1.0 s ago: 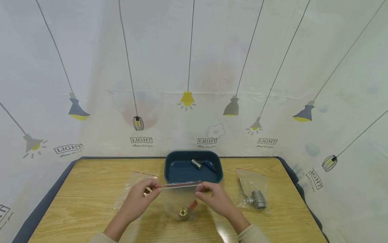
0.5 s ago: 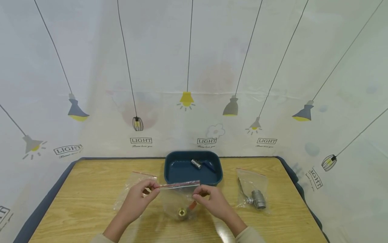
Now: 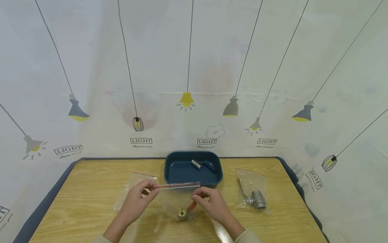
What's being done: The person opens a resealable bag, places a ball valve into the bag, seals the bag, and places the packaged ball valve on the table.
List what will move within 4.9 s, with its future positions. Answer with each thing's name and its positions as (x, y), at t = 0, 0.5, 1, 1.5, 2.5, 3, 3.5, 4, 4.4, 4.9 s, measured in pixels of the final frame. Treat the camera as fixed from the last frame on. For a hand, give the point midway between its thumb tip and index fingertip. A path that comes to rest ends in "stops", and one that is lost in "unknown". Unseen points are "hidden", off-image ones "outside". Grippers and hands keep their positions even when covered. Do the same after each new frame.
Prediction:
clear zip bag with red-handled ball valve: (180, 202) (184, 199) (201, 203) (213, 214) (225, 206) (223, 203) (219, 205) (221, 206) (226, 209) (229, 209)
left hand: (161, 185) (161, 182) (156, 187) (156, 187) (155, 189) (155, 189) (154, 191) (153, 192) stops
right hand: (193, 193) (197, 190) (214, 195) (227, 204) (232, 189) (229, 185) (229, 193) (231, 199) (232, 200) (236, 193)

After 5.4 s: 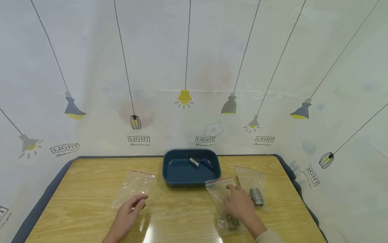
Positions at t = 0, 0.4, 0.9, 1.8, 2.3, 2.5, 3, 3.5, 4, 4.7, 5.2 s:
clear zip bag with red seal line: (133, 190) (133, 190) (133, 190) (133, 190) (133, 190) (128, 191) (125, 192) (119, 199) (141, 202) (166, 210) (166, 211)
left hand: (149, 193) (148, 194) (142, 196) (150, 184) (155, 181) (151, 181) (147, 184) (144, 182) (153, 181) (171, 192) (174, 193)
right hand: (225, 188) (215, 191) (205, 192) (181, 200) (183, 199) (182, 199) (181, 200) (182, 200) (183, 193) stops

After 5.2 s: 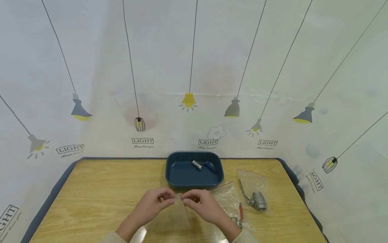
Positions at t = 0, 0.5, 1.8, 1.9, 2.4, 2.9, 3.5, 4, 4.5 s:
clear zip bag with red seal line: (170, 213) (170, 213) (173, 213) (174, 213) (172, 205) (172, 202) (172, 201) (173, 205) (174, 211)
left hand: (177, 195) (178, 193) (180, 193) (182, 193) (183, 194) (185, 194) (183, 194) stops

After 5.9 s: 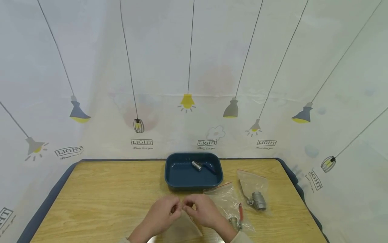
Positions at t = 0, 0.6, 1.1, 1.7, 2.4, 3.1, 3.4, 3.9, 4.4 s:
clear zip bag with red seal line: (179, 223) (177, 220) (175, 213) (178, 212) (178, 206) (177, 202) (177, 202) (179, 209) (180, 207)
left hand: (180, 206) (182, 202) (182, 200) (182, 195) (181, 189) (180, 191) (180, 195) (178, 201) (180, 200)

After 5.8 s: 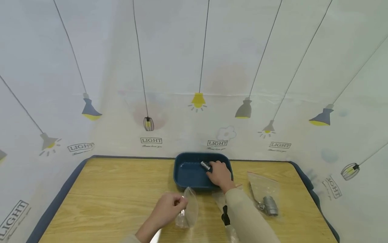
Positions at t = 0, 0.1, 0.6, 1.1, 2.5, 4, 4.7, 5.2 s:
clear zip bag with red seal line: (187, 209) (187, 209) (187, 209) (185, 209) (185, 207) (186, 208) (183, 210) (179, 208)
small steel ball valve with blue handle: (207, 166) (207, 166) (205, 173) (204, 174) (202, 175) (193, 193) (192, 195) (191, 201)
right hand: (208, 165) (207, 165) (206, 171) (206, 172) (203, 173) (196, 191) (193, 198) (193, 203)

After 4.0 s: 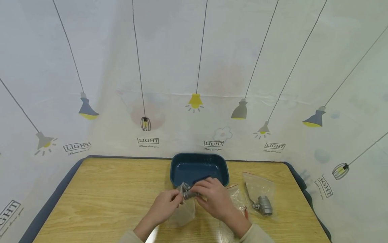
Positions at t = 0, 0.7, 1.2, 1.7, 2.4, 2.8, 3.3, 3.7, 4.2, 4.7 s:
clear zip bag with red seal line: (182, 207) (179, 209) (176, 208) (174, 208) (180, 205) (182, 205) (183, 203) (182, 204) (186, 207) (192, 217)
small steel ball valve with blue handle: (190, 192) (189, 194) (188, 199) (187, 201) (182, 206) (181, 207) (180, 210) (179, 212) (181, 213) (195, 224)
left hand: (184, 194) (187, 195) (187, 195) (188, 194) (185, 191) (185, 190) (182, 191) (178, 189) (184, 178) (187, 185)
right hand: (193, 191) (189, 197) (189, 202) (190, 203) (191, 203) (192, 201) (193, 198) (193, 196) (194, 197) (198, 200)

